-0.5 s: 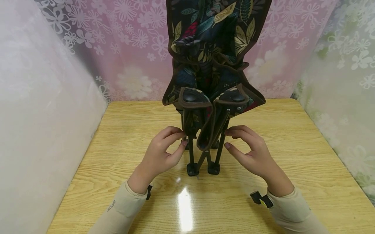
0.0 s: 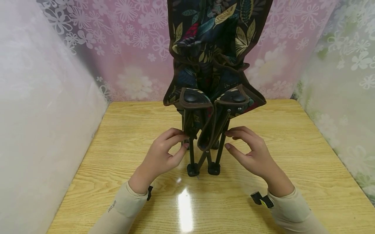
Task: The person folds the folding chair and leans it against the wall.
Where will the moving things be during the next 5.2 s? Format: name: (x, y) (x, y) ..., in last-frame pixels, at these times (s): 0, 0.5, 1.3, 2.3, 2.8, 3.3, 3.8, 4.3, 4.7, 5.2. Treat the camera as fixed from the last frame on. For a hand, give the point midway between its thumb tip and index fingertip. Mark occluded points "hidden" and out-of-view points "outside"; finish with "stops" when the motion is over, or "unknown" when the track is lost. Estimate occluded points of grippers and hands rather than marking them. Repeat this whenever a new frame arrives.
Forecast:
left hand: (192, 142) (193, 144) (194, 144) (194, 147) (194, 147) (194, 149) (195, 151) stops

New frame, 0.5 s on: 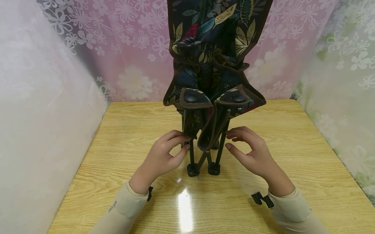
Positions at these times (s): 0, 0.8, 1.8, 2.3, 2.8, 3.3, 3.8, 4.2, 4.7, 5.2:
left hand: (193, 144) (194, 144) (194, 147) (194, 147) (194, 149) (195, 151) stops

